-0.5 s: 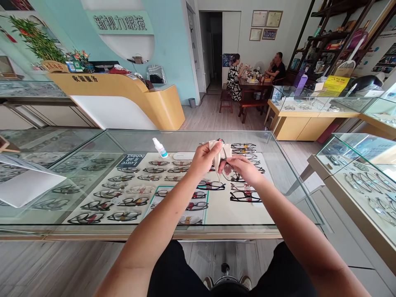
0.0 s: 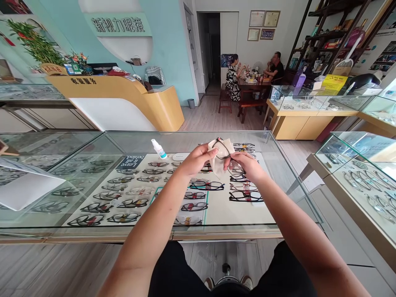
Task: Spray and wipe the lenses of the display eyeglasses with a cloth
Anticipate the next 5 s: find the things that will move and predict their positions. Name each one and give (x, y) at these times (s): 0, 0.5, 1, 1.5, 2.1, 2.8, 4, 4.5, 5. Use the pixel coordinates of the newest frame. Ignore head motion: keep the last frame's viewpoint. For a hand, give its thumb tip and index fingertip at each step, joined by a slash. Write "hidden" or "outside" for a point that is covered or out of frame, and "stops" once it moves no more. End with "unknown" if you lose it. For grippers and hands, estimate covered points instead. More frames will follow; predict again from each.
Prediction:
left hand: (220, 149)/(220, 155) (227, 156)/(224, 155) (229, 154)/(223, 153) (218, 143)/(220, 153) (228, 155)/(224, 150) (220, 149)/(222, 149) (228, 151)/(224, 151) (222, 151)/(222, 154) (224, 146)/(222, 152)
right hand: (229, 154)/(227, 168) (229, 155)/(227, 167) (226, 157)/(222, 169) (226, 156)/(223, 170) (225, 155)/(222, 168) (227, 154)/(221, 167) (224, 156)/(220, 171) (228, 153)/(227, 169) (223, 156)/(220, 172)

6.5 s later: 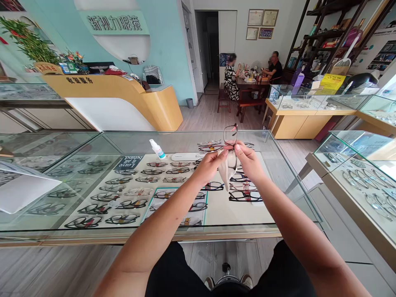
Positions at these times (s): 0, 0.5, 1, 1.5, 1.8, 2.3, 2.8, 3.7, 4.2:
left hand: (228, 151)/(230, 160) (232, 155)/(228, 163) (236, 164)/(230, 163) (237, 166)/(235, 154) (235, 163)/(236, 148) (236, 160)/(235, 152) (230, 153)/(234, 156) (229, 150)/(230, 156) (236, 164)/(238, 157)

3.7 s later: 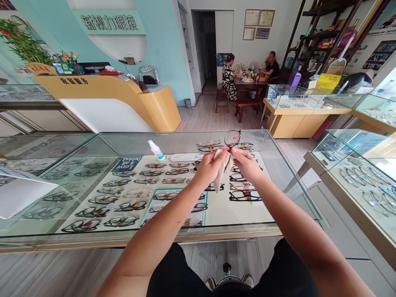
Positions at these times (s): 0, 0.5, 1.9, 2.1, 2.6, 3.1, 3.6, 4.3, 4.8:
left hand: (229, 150)/(230, 156) (236, 164)/(237, 156) (233, 158)/(236, 153) (236, 160)/(234, 151) (226, 149)/(227, 153) (226, 150)/(232, 152) (231, 157)/(237, 150) (234, 159)/(232, 150) (228, 152)/(234, 152)

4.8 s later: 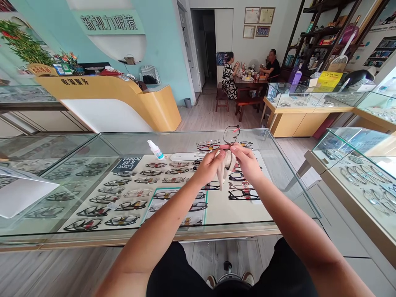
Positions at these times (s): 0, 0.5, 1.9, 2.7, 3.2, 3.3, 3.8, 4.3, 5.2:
thin dark-framed eyeglasses: (230, 147) (230, 146) (228, 148) (229, 146) (233, 144) (240, 138) (244, 137) (237, 143) (230, 154)
beige cleaning cloth: (224, 165) (224, 161) (221, 165) (223, 163) (220, 164) (212, 155) (181, 147) (165, 168) (165, 168)
left hand: (227, 151)/(233, 151) (235, 160)/(232, 149) (230, 154)/(229, 151) (233, 157)/(231, 152) (219, 144)/(221, 154) (208, 138)/(211, 149) (180, 142)/(182, 143) (200, 142)/(190, 128) (227, 159)/(217, 139)
right hand: (230, 147)/(223, 155) (230, 146)/(224, 154) (227, 149)/(226, 162) (229, 147)/(222, 155) (233, 145)/(231, 158) (241, 139)/(235, 147) (247, 134)/(238, 141) (242, 142)/(238, 154) (238, 152)/(236, 161)

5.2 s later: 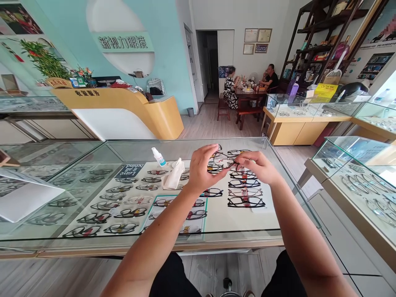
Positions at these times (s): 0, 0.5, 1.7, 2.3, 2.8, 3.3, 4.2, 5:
thin dark-framed eyeglasses: (230, 162) (225, 119) (229, 110) (228, 107) (230, 107) (235, 110) stops
left hand: (227, 166)/(218, 147) (219, 128)/(195, 106) (223, 121)/(200, 97) (221, 119)/(197, 92) (224, 120)/(200, 100) (229, 123)/(201, 101) (229, 123)/(202, 99) (232, 125)/(201, 99)
right hand: (237, 159)/(236, 168) (237, 135)/(249, 112) (245, 121)/(250, 100) (248, 120)/(257, 99) (256, 118)/(261, 98) (255, 120)/(257, 103) (256, 120)/(262, 102) (254, 120)/(258, 102)

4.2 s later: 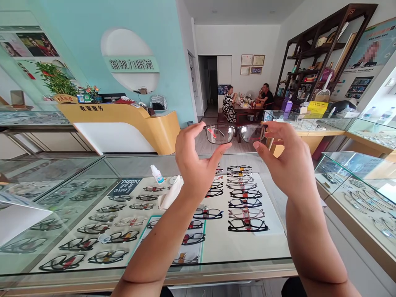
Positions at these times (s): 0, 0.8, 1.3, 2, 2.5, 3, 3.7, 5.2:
thin dark-framed eyeglasses: (237, 133) (238, 134) (232, 131) (230, 130) (235, 132) (237, 133) (221, 125) (221, 162)
left hand: (231, 145)/(206, 123) (234, 147)/(204, 124) (225, 141)/(202, 120) (223, 139)/(201, 119) (229, 145)/(202, 123) (233, 146)/(205, 125) (216, 135)/(193, 114) (217, 168)/(198, 155)
right hand: (257, 143)/(262, 125) (255, 143)/(258, 126) (257, 143)/(261, 123) (258, 143)/(259, 124) (252, 140)/(258, 123) (253, 139)/(257, 124) (248, 147)/(248, 117) unknown

